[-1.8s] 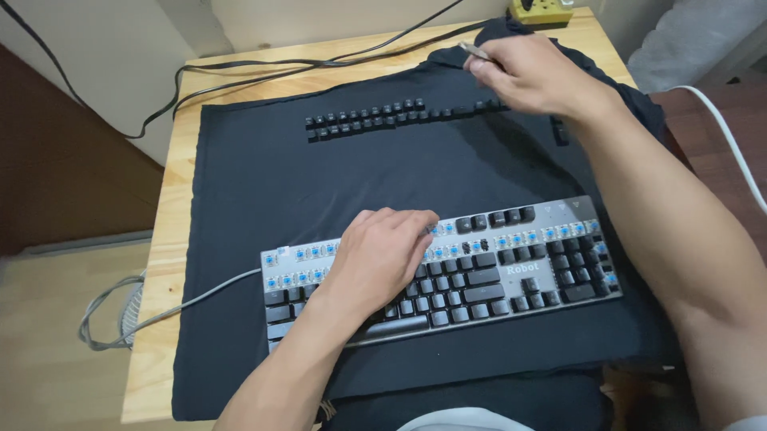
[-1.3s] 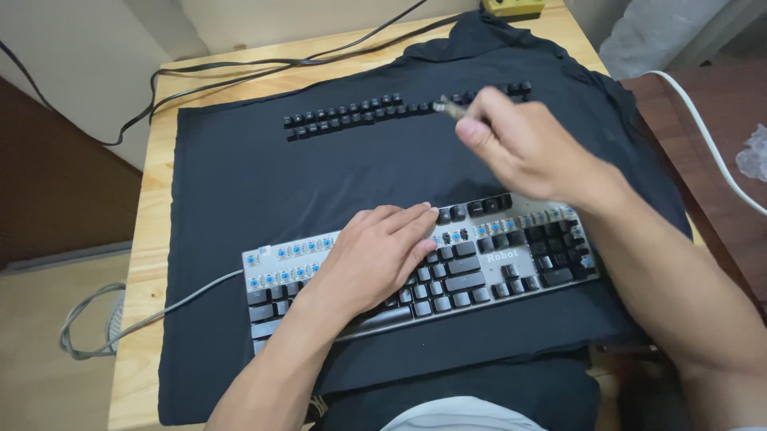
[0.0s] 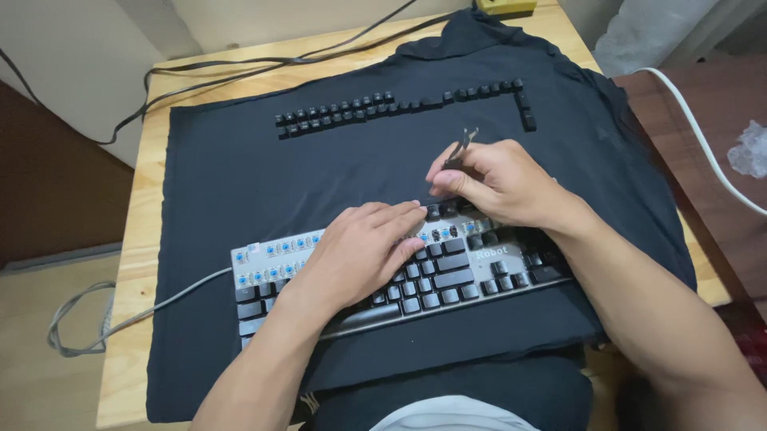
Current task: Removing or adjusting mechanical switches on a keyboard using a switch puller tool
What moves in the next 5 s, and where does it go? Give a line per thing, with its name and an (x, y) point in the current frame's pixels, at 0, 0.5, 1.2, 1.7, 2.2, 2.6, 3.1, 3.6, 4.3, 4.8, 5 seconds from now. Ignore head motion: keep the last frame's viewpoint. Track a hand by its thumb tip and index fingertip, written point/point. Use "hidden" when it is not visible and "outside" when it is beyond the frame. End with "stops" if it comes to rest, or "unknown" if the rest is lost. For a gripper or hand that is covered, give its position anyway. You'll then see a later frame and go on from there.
metal switch puller tool: (458, 153) (460, 153) (446, 194) (446, 198) (447, 202) (447, 207) (448, 209) (459, 199) (452, 207) (458, 216) (458, 218)
black keycap: (433, 212) (433, 212) hidden hidden hidden hidden hidden (426, 215) (409, 219) stops
left hand: (419, 242)/(424, 213) (419, 240)/(422, 212) (414, 240)/(419, 212) (419, 244)/(424, 217) (424, 248)/(424, 232) (424, 249)/(422, 231) (422, 248)/(422, 232) (426, 239)/(414, 207) (413, 228)/(413, 213) (421, 236)/(418, 217) (419, 239)/(419, 215)
right hand: (433, 172)/(430, 186) (436, 174)/(435, 193) (424, 204)/(435, 209) (431, 207)/(433, 208) (432, 206)/(428, 208) (434, 206)/(430, 209) (434, 206)/(432, 211) (429, 203)/(431, 212) (415, 211)/(414, 214) stops

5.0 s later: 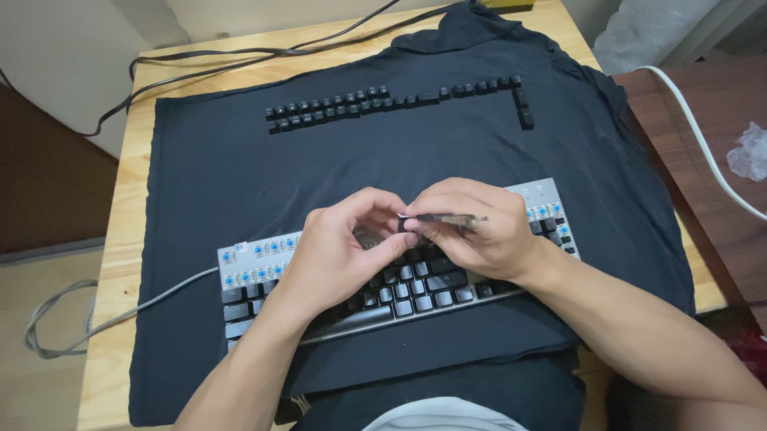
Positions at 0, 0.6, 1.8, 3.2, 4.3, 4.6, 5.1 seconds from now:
metal switch puller tool: (451, 219) hidden (446, 230) (391, 56) (435, 149) (462, 150) (461, 157)
black keycap: (403, 224) (405, 222) (409, 217) (395, 87) stops
right hand: (407, 213)/(409, 217) (441, 212)/(427, 241) (415, 223)/(412, 214) (397, 86)/(396, 79) (439, 168)/(434, 153) (447, 171)/(450, 162) (441, 182)/(447, 169)

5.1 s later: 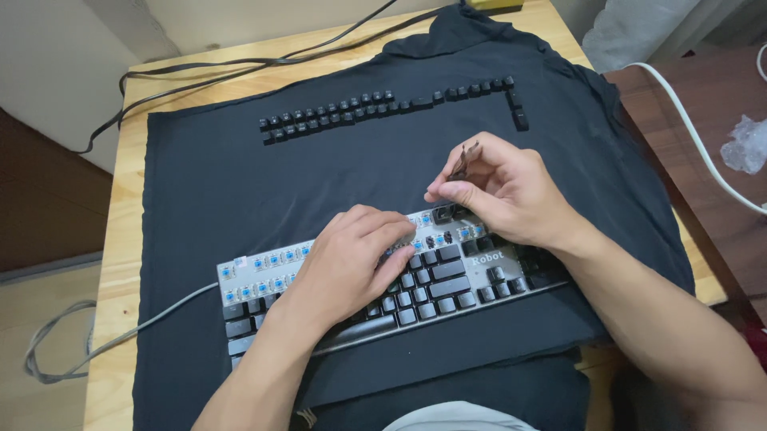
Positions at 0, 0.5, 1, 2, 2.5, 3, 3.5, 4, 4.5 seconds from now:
metal switch puller tool: (461, 165) (456, 189) (461, 201) (460, 206) (456, 214) (461, 234) (479, 240) (483, 252) (499, 239)
black keycap: (441, 215) (441, 215) (441, 215) (441, 215) (443, 215) (427, 240) stops
left hand: (409, 250)/(412, 232) (411, 250)/(416, 230) (445, 299)/(422, 239) (456, 319)/(437, 227) (457, 320)/(437, 229) (444, 260)/(430, 228) (440, 256)/(437, 237) (437, 254)/(434, 220) (435, 254)/(437, 231)
right hand: (443, 190)/(448, 178) (430, 205)/(432, 195) (445, 217)/(448, 205) (445, 216)/(452, 208) (455, 214)/(448, 204) (438, 235)/(437, 238) (442, 234)/(439, 240) (440, 240)/(433, 235) (475, 248)/(477, 267)

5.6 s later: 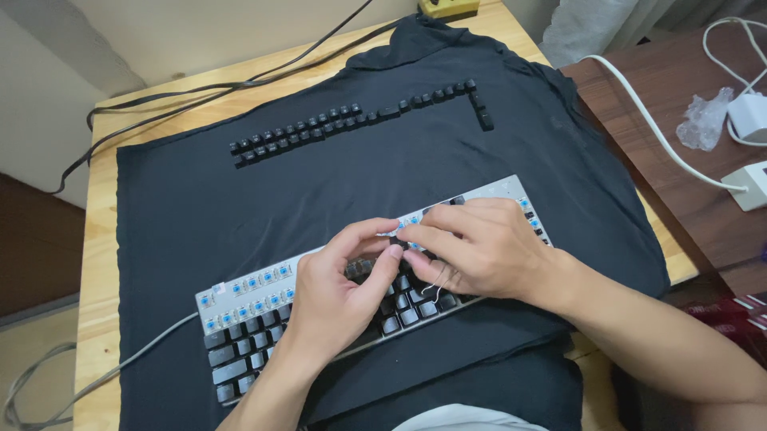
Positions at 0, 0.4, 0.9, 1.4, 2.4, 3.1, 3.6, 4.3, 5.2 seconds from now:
metal switch puller tool: (437, 280) (438, 277) (435, 279) (439, 229) (372, 73) (377, 68) (407, 112) (452, 146) (443, 137)
black keycap: (398, 243) (397, 243) (399, 244) (419, 205) (368, 98) (365, 104) stops
left hand: (395, 254)/(398, 226) (394, 253)/(391, 225) (394, 254)/(394, 225) (404, 261)/(402, 225) (406, 263)/(406, 248) (406, 263)/(406, 249) (407, 266)/(406, 245) (421, 232)/(420, 207) (424, 220)/(419, 211)
right hand: (410, 245)/(401, 233) (407, 247)/(408, 234) (410, 246)/(405, 233) (419, 216)/(419, 198) (381, 97)/(376, 94) (381, 91)/(375, 83) (422, 124)/(429, 138) (458, 151)/(459, 164) (428, 159)/(434, 179)

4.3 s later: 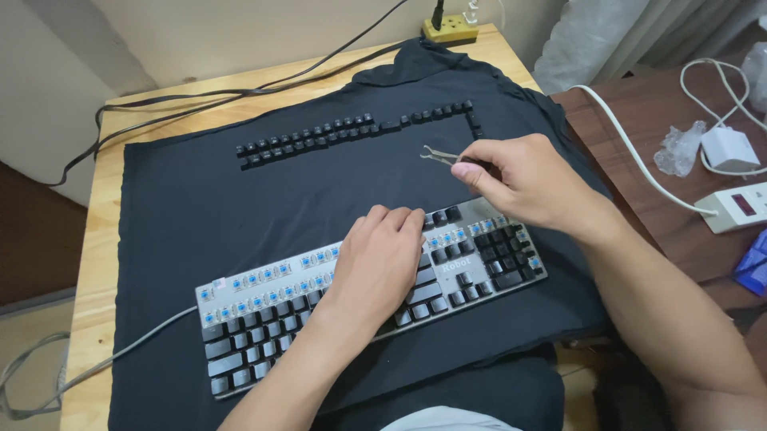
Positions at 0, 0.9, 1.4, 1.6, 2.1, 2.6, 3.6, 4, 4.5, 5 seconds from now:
metal switch puller tool: (453, 159) (444, 151) (447, 162) (445, 169) (448, 207) (437, 204) (439, 206) stops
right hand: (458, 164)/(458, 176) (430, 170)/(435, 189) (426, 179)/(426, 191) (426, 185)/(427, 194) (420, 218)/(430, 220) (427, 214)/(439, 218) (426, 213)/(436, 217) stops

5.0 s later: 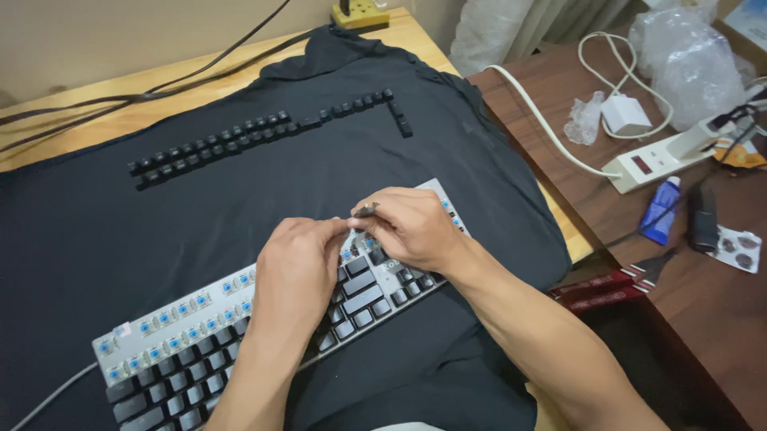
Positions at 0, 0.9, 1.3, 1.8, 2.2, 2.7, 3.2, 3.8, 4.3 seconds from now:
metal switch puller tool: (366, 210) (381, 195) (388, 200) (441, 184) (394, 228) (376, 207) (347, 107) (284, 75) (285, 72)
black keycap: hidden (346, 221) (353, 226) (351, 222) (349, 220) (344, 213) (334, 137) (289, 105) (290, 107)
left hand: (339, 235)/(347, 230) (355, 228)/(348, 217) (360, 237)/(353, 217) (359, 234)/(353, 209) (351, 229)/(352, 209) (339, 231)/(332, 199) (348, 237)/(338, 203) (351, 240)/(343, 211) (351, 240)/(345, 213)
right hand: (350, 214)/(355, 217) (350, 211)/(355, 219) (353, 211)/(355, 211) (408, 174)/(393, 185) (359, 226)/(349, 217) (356, 219)/(347, 207) (347, 141)/(337, 130) (304, 105)/(298, 104) (302, 110)/(295, 95)

